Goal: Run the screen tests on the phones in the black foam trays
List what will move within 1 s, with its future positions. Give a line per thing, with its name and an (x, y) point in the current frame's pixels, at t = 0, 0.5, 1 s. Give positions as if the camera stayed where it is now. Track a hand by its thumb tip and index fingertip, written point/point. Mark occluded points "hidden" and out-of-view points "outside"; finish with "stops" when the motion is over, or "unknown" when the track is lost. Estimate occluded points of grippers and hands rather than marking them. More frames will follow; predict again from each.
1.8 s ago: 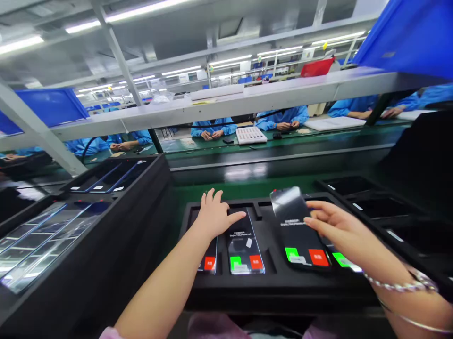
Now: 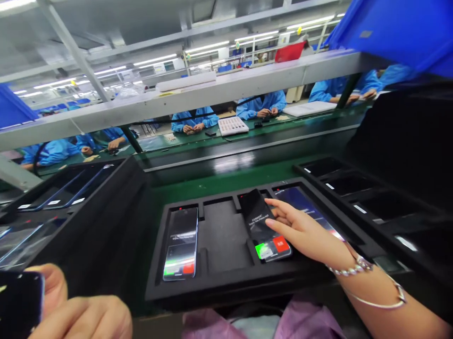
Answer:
blue-edged phone with diamond-shaped white sticker: hidden (221, 232) (228, 237)
right hand: (265, 218)/(262, 201) (267, 224)/(263, 201) (267, 229)/(264, 204)

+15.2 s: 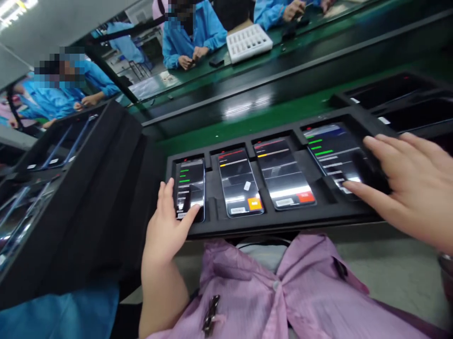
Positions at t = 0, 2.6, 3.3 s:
left hand: (193, 203)/(172, 180) (188, 235)/(173, 213) (239, 232)/(220, 202)

